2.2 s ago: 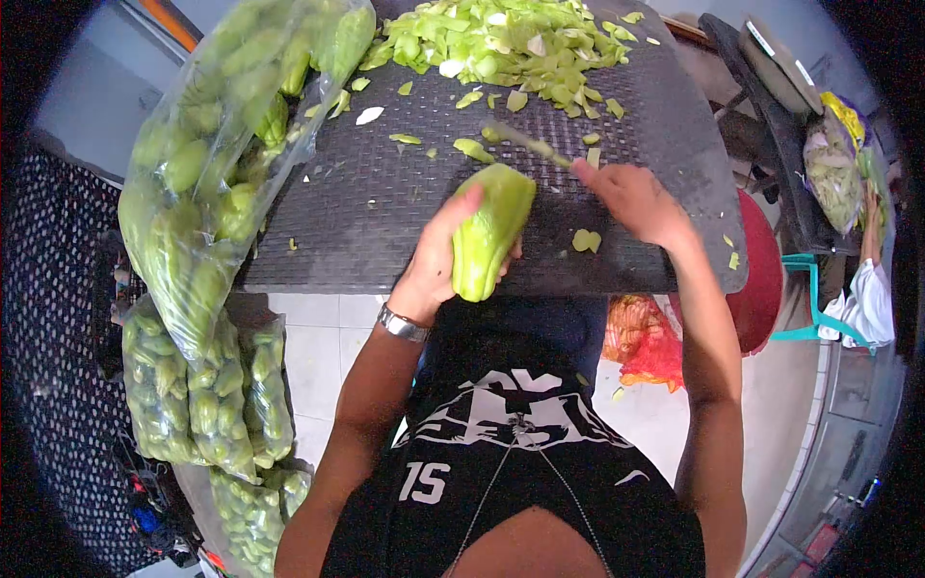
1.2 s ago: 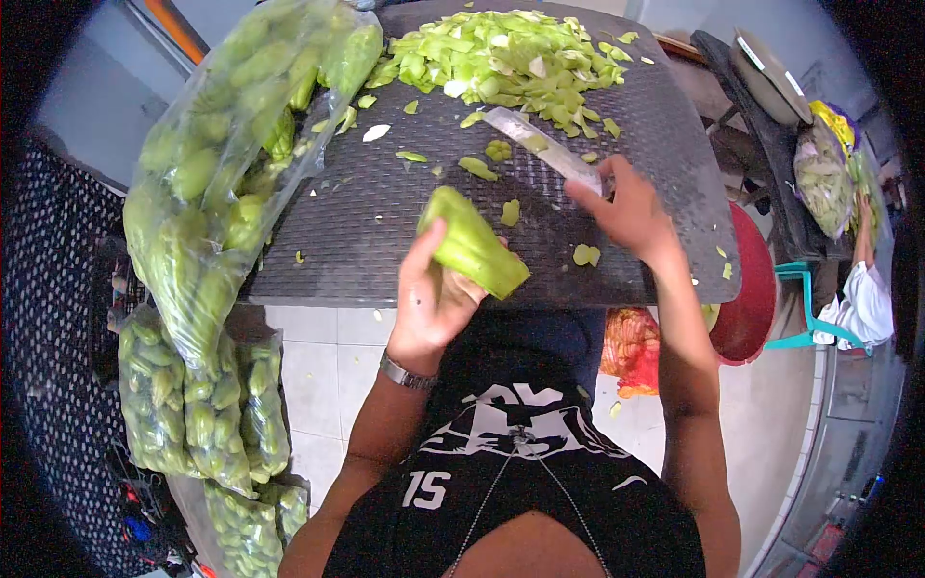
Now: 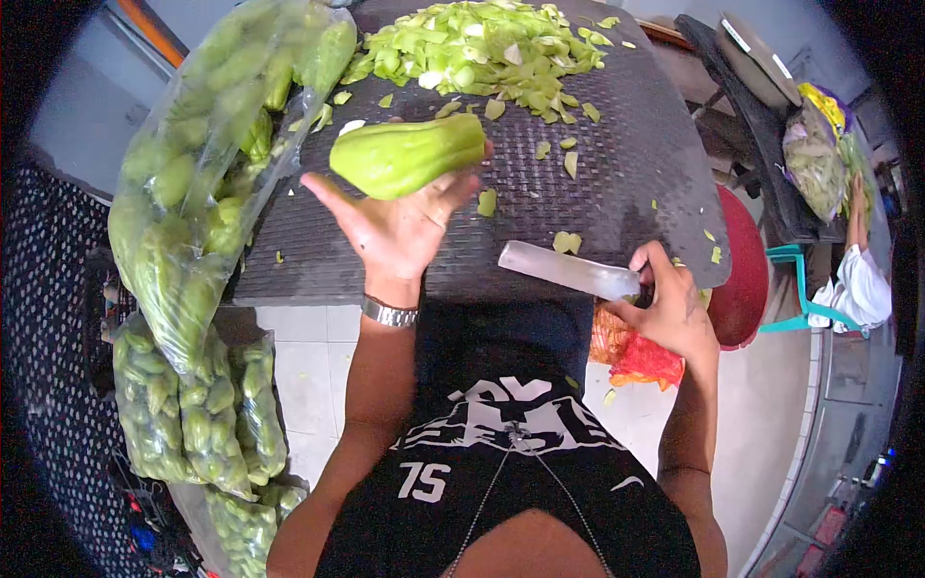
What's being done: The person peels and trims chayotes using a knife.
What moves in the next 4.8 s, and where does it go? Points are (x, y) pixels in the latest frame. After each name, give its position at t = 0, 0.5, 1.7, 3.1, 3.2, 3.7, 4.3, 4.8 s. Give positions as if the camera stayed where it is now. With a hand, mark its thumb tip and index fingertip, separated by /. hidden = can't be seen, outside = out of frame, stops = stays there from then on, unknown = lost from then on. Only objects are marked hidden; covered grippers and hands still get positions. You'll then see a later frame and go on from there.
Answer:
green chayote: (406, 156) (404, 204) (384, 222) (460, 242) (478, 244) (485, 239) (495, 260) (499, 264)
kitchen knife with black handle: (593, 277) (638, 257) (566, 207) (545, 227) (543, 229) (503, 292) (505, 269) (507, 251)
left hand: (307, 182)/(402, 118) (331, 187)/(407, 158) (309, 211)/(403, 165) (413, 190)/(476, 189) (431, 194)/(487, 196) (453, 208)/(502, 209) (457, 226)/(509, 221) (450, 226)/(510, 224)
right hand: (620, 306)/(644, 264) (669, 286)/(678, 247) (588, 241)/(616, 218) (566, 277)/(575, 265) (562, 285)/(576, 273) (518, 332)/(556, 280) (523, 303)/(560, 267) (532, 282)/(557, 245)

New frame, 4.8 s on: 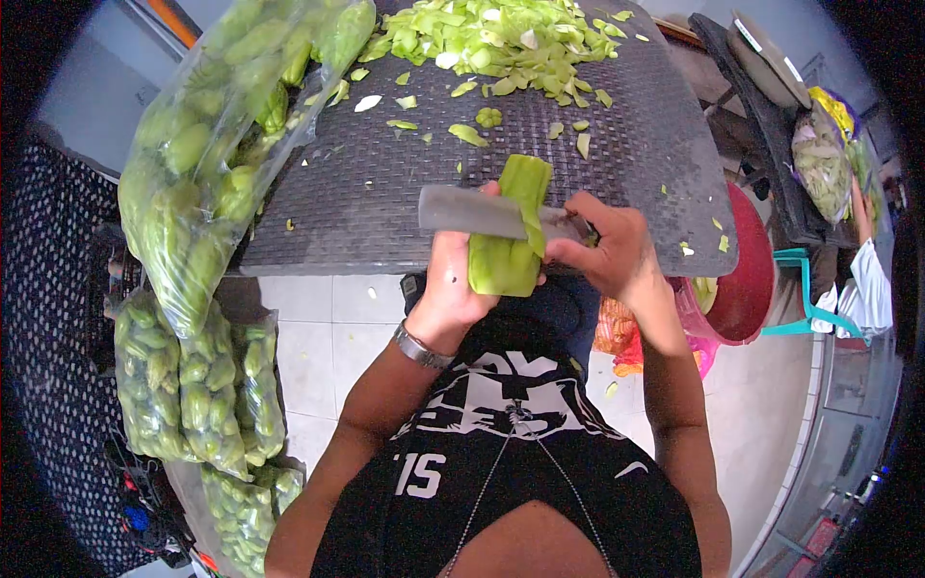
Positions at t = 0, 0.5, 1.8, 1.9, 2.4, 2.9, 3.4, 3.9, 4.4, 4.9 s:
green chayote: (512, 231) (476, 217) (491, 194) (493, 195) (479, 196) (485, 200) (486, 205) (478, 201) (493, 201) (504, 201)
kitchen knife with black handle: (520, 220) (561, 136) (493, 235) (496, 226) (599, 154) (483, 251) (483, 252) (496, 241) (481, 245) (500, 211)
left hand: (465, 192)/(523, 194) (446, 179)/(501, 181) (449, 170)/(495, 164) (449, 173)/(496, 168) (435, 169)/(486, 160) (457, 165)/(503, 175) (461, 167)/(506, 180) (441, 171)/(492, 167) (451, 182)/(499, 170) (467, 177)/(515, 171)
right hand: (545, 250)/(569, 216) (588, 159)/(611, 170) (519, 260)/(553, 228) (521, 256)/(551, 225) (611, 138)/(597, 190) (504, 287)/(536, 238) (503, 282)/(539, 236) (518, 275)/(549, 235) (508, 271)/(535, 225) (528, 247)/(563, 219)

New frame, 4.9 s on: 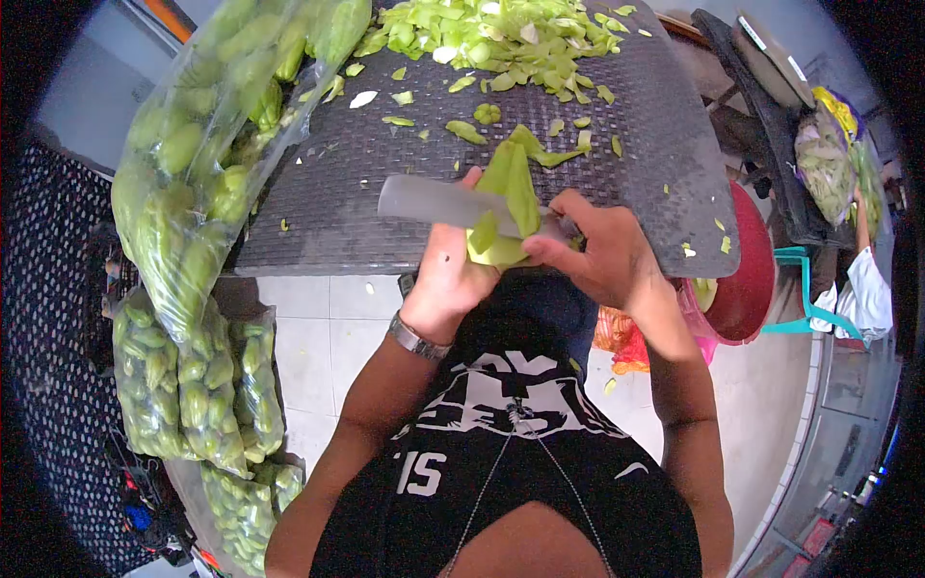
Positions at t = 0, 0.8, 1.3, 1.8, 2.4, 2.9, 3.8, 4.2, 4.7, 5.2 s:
green chayote: (503, 202) (496, 212) (490, 197) (470, 196) (478, 185) (477, 186) (488, 197) (470, 207) stops
kitchen knife with black handle: (499, 214) (505, 204) (496, 216) (580, 138) (469, 219) (472, 214) (487, 209) (560, 147) (491, 202) (508, 204)
left hand: (464, 178)/(515, 171) (461, 175)/(513, 179) (451, 168)/(510, 175) (429, 158)/(481, 157) (439, 160)/(481, 150) (441, 158)/(479, 150) (441, 175)/(492, 172) (434, 167)/(493, 172) (423, 164)/(483, 165) (415, 172)/(476, 168)
right hand: (527, 252)/(564, 222) (533, 233)/(556, 207) (526, 242)/(548, 206) (586, 126)/(590, 183) (497, 253)/(535, 218) (506, 248)/(540, 211) (529, 238)/(550, 210) (593, 174)/(613, 184) (525, 231)/(551, 223) (543, 235)/(567, 209)

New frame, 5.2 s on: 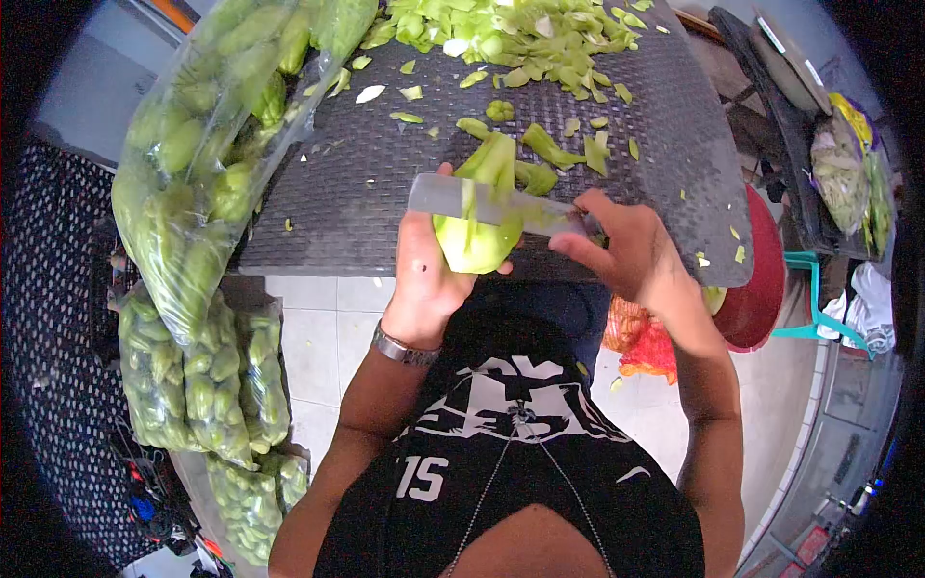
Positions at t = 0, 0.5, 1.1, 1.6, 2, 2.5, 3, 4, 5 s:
green chayote: (478, 214) (501, 209) (472, 198) (457, 194) (488, 188) (478, 205) (483, 190) (491, 195) (473, 196)
kitchen knife with black handle: (520, 211) (504, 216) (615, 122) (617, 127) (476, 252) (554, 156) (480, 245) (510, 225) (623, 128)
left hand: (423, 176)/(487, 171) (438, 188)/(494, 180) (445, 166)/(486, 159) (421, 170)/(469, 161) (450, 164)/(500, 162) (452, 172)/(493, 175) (448, 154)/(492, 159) (446, 156)/(511, 160) (436, 157)/(485, 162)
right hand: (557, 245)/(582, 217) (544, 250)/(573, 215) (636, 124)/(611, 154) (627, 118)/(605, 151) (506, 285)/(550, 238) (578, 195)/(619, 190) (515, 275)/(553, 224) (540, 262)/(580, 225) (634, 109)/(616, 172)

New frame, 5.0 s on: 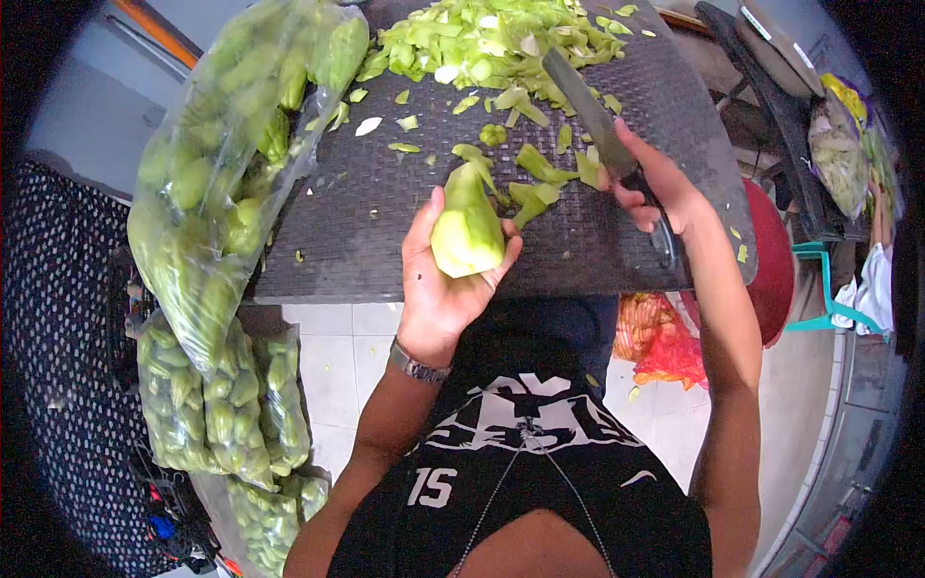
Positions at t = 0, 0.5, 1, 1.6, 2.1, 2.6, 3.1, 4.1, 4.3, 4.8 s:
green chayote: (467, 223) (474, 208) (471, 207) (494, 211) (496, 214) (494, 233) (483, 212) (477, 171) (477, 176) (481, 190)
kitchen knife with black handle: (610, 142) (474, 269) (498, 242) (485, 273) (498, 249) (533, 218) (587, 130) (465, 215) (465, 218) (488, 160)
left hand: (429, 188)/(476, 189) (435, 176)/(481, 177) (433, 182)/(479, 178) (450, 178)/(502, 185) (453, 191)/(500, 180) (454, 201)/(508, 196) (456, 172)/(498, 173) (439, 152)/(484, 145) (439, 148)/(480, 144) (452, 157)/(495, 158)
right hand: (619, 121)/(607, 186) (504, 299)/(545, 249) (529, 279)/(571, 237) (518, 304)/(557, 257) (533, 276)/(575, 245) (563, 250)/(593, 218) (593, 127)/(603, 163) (491, 247)/(523, 194) (497, 244)/(529, 199) (538, 215)/(538, 213)

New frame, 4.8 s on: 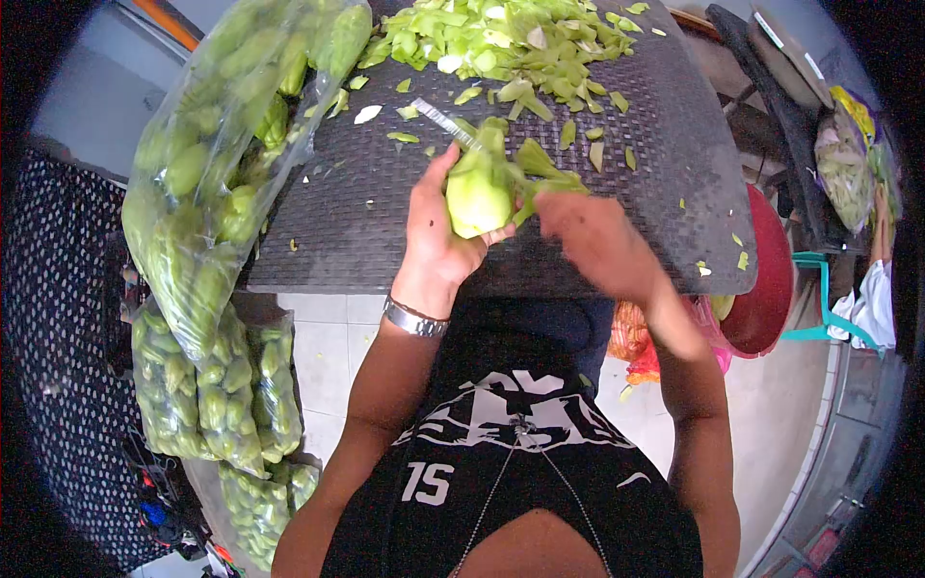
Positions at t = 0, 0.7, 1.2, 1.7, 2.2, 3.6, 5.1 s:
green chayote: (480, 185) (483, 200) (496, 197) (486, 205) (469, 211) (492, 195) (500, 224)
kitchen knife with black handle: (488, 155) (531, 142) (491, 226) (530, 159) (572, 154) (485, 228) (567, 139)
left hand: (451, 150)/(496, 152) (451, 157)/(507, 164) (459, 164)/(509, 163) (452, 159)/(510, 165) (433, 170)/(493, 173) (455, 174)/(500, 180) (467, 186)/(523, 192)
right hand: (538, 213)/(537, 210) (569, 184)/(584, 205) (530, 256)/(561, 217) (579, 204)/(595, 210) (602, 193)/(639, 187) (523, 263)/(567, 234) (599, 178)/(623, 183)

